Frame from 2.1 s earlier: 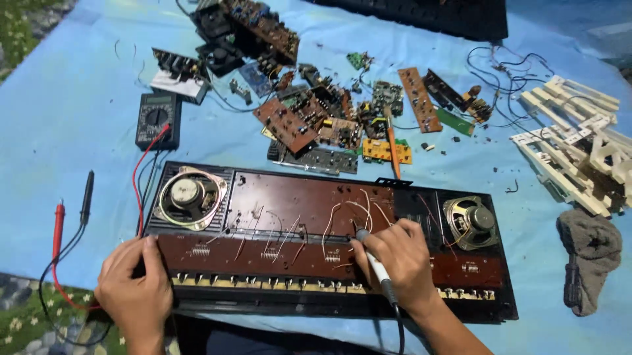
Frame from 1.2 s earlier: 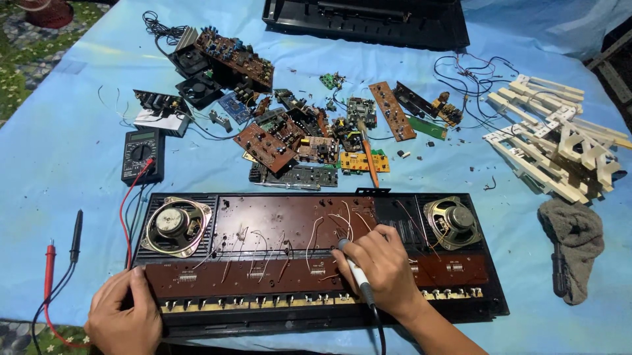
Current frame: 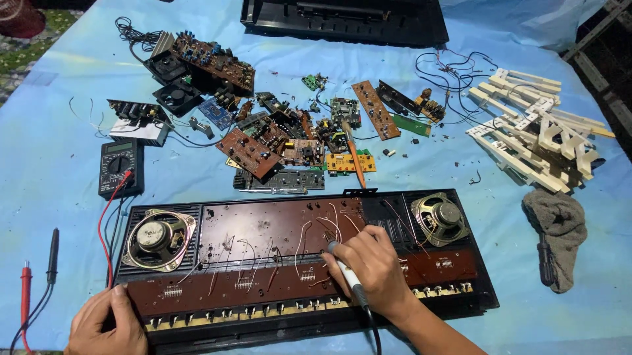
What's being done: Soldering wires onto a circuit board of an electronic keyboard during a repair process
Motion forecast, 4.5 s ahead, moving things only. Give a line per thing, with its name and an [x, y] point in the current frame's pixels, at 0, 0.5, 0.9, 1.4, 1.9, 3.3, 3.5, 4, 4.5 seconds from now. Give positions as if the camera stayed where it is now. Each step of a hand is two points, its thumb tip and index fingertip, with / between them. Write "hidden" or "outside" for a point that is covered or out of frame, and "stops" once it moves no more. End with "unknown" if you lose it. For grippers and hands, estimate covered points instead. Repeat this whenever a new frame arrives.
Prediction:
white and gray soldering iron: [349, 272] [348, 273] [350, 273] [350, 272] [350, 271] [360, 269] [373, 273] [373, 317] [371, 321]
left hand: [117, 294]/[127, 296] [118, 293]/[128, 295] [119, 294]/[127, 295] [129, 292]/[131, 279] stops
right hand: [326, 254]/[331, 250] [326, 255]/[332, 251] [326, 255]/[331, 250] [326, 254]/[332, 250] [326, 253]/[333, 250] [334, 250]/[341, 252] [345, 258]/[354, 257] [350, 306]/[358, 303] [348, 307]/[356, 309]

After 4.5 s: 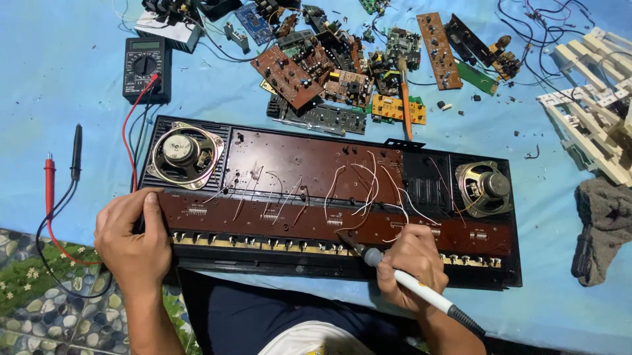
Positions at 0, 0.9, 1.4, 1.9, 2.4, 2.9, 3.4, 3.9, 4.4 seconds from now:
white and gray soldering iron: [403, 277] [400, 248] stops
right hand: [380, 259]/[389, 263] [369, 235]/[380, 245] [366, 243]/[377, 237] [368, 241]/[370, 241] stops

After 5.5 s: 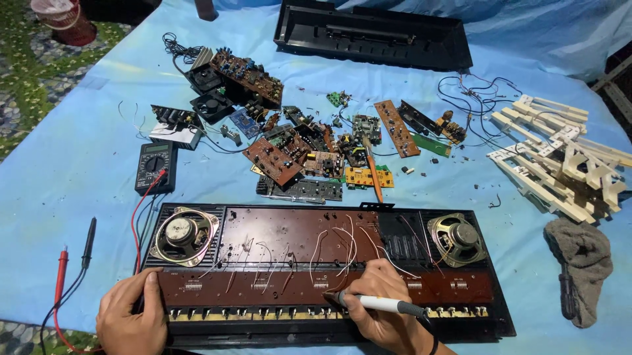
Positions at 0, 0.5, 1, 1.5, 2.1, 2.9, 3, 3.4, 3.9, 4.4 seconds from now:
white and gray soldering iron: [375, 303] [377, 304] [381, 303] [382, 313] [382, 317] [401, 328] [403, 324] [399, 317] stops
right hand: [345, 294]/[348, 301] [347, 296]/[349, 301] [349, 295]/[352, 300] [349, 303]/[353, 305] [351, 306]/[353, 308] [377, 313]/[378, 312] [378, 307]/[380, 308] [374, 299]/[376, 300] [370, 298]/[373, 300] [368, 298]/[372, 302]

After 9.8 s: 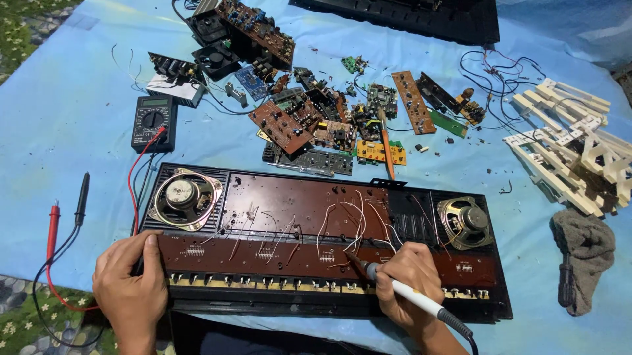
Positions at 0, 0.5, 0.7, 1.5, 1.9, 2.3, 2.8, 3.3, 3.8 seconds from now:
white and gray soldering iron: [401, 289] [401, 288] [401, 288] [422, 216] [413, 214] stops
right hand: [376, 271]/[381, 279] [375, 271]/[380, 276] [376, 271]/[380, 276] [398, 206]/[403, 202] [388, 205]/[393, 202] stops

